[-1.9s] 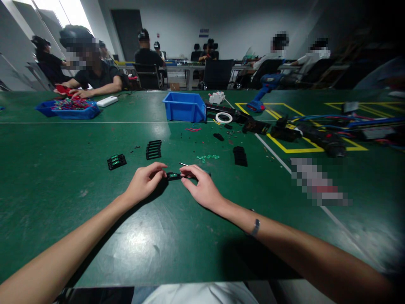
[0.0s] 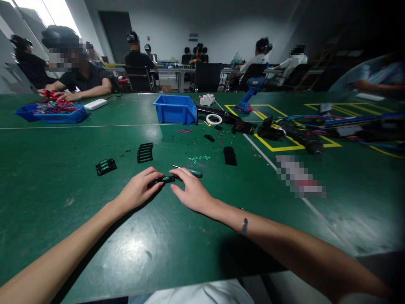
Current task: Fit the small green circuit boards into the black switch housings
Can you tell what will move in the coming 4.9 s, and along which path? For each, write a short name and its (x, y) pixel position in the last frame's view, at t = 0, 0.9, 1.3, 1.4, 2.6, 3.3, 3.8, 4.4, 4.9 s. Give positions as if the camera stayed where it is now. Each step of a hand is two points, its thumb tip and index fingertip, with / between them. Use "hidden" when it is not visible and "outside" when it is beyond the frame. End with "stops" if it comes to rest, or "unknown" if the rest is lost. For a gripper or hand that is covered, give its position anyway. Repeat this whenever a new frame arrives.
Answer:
black switch housing with green board: (166, 179) (166, 180) (169, 185) (169, 185) (182, 175) (183, 178) stops
left hand: (163, 184)/(166, 179) (164, 187)/(166, 182) (164, 188)/(164, 190) (164, 188)/(163, 191) (183, 183)/(183, 168) (190, 191)/(188, 171) (188, 192)/(186, 173) (184, 186)/(184, 175) (185, 187)/(185, 174)
right hand: (174, 186)/(168, 174) (170, 184)/(168, 179) (169, 189)/(167, 189) (168, 189)/(167, 189) (185, 168)/(185, 173) (182, 176)/(181, 178) (179, 178)/(178, 178) (182, 172)/(181, 178) (181, 172)/(179, 180)

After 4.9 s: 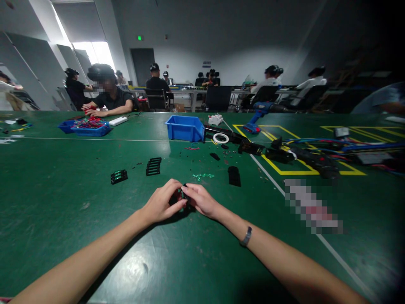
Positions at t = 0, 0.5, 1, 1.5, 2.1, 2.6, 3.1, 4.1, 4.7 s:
black switch housing with green board: (183, 194) (183, 194) (181, 192) (182, 194) (182, 195) (177, 187) (180, 187) stops
left hand: (185, 202)/(186, 190) (185, 203)/(186, 192) (184, 200)/(184, 187) (187, 208)/(189, 184) (187, 208)/(190, 184) (180, 194)/(183, 176) (181, 197)/(186, 179) (181, 198)/(185, 181) (184, 199)/(185, 182)
right hand: (182, 188)/(181, 196) (182, 188)/(181, 196) (182, 190)/(180, 189) (181, 194)/(179, 182) (180, 196)/(177, 186) (180, 194)/(177, 187) (180, 191)/(176, 192) (179, 196)/(176, 191) (180, 192)/(178, 193)

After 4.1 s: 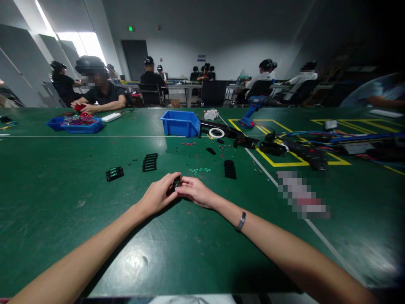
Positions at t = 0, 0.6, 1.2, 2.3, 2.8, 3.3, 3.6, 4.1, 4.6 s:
black switch housing with green board: (176, 183) (177, 184) (179, 187) (159, 172) (131, 175) (114, 184) (112, 181) stops
left hand: (179, 192)/(182, 175) (181, 193)/(182, 176) (183, 199)/(183, 177) (168, 177)/(163, 162) (134, 179)/(132, 173) (116, 187)/(116, 182) (114, 183)/(114, 180) stops
right hand: (176, 190)/(174, 185) (177, 186)/(176, 187) (181, 176)/(173, 187) (182, 174)/(174, 180) (180, 179)/(175, 181) (179, 179)/(175, 183) stops

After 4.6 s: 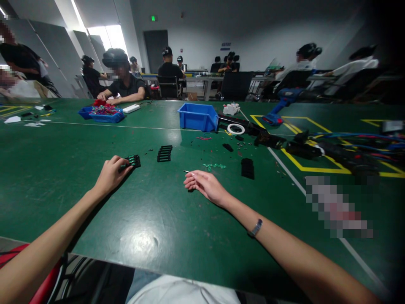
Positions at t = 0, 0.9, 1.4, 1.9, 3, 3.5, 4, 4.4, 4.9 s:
black switch housing: hidden hidden hidden (248, 172) (188, 210) (189, 209) (185, 197) (197, 186) (196, 179)
left hand: (132, 168)/(131, 165) (127, 166)/(126, 167) (113, 160)/(113, 163) (111, 159)/(112, 163) unknown

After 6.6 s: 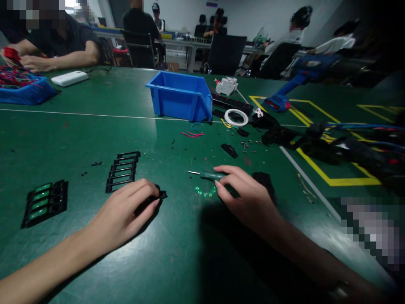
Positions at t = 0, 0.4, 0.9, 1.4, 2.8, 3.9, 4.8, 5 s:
black switch housing: (156, 196) (159, 199) (174, 183) (171, 181) (166, 181) (166, 186) (165, 188) (163, 191)
green-handled screwdriver: (208, 176) (204, 155) stops
small green circuit board: hidden (191, 266) (197, 226) (163, 208) (173, 184) (179, 192) hidden hidden
left hand: (157, 204)/(160, 202) (154, 209)/(163, 206) (176, 186)/(178, 179) (170, 187)/(172, 179) (169, 186)/(167, 180) (169, 190)/(165, 187) (171, 191)/(166, 190) (168, 189)/(159, 197)
right hand: (222, 184)/(222, 191) (201, 275)/(201, 281) (202, 225)/(202, 230) (168, 209)/(170, 222) (177, 183)/(177, 193) (181, 188)/(185, 200) (180, 194)/(186, 207) (180, 195)/(187, 208)

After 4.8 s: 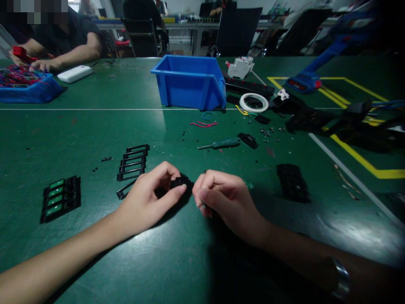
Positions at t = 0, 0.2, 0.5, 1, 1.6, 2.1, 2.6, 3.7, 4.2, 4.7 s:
black switch housing: (178, 183) (176, 187) (180, 205) (165, 209) (164, 206) (177, 185) stops
small green circuit board: hidden hidden hidden hidden hidden (195, 190) (196, 185) (188, 184) stops
left hand: (185, 187)/(179, 186) (182, 185)/(172, 193) (185, 204)/(173, 213) (166, 212)/(156, 221) (168, 209)/(157, 219) (181, 191)/(177, 184) stops
right hand: (197, 190)/(205, 205) (196, 192)/(206, 206) (194, 193)/(206, 206) (194, 198)/(207, 213) (192, 203)/(206, 215) (193, 183)/(203, 188) (193, 175)/(191, 180) (191, 180)/(193, 180) stops

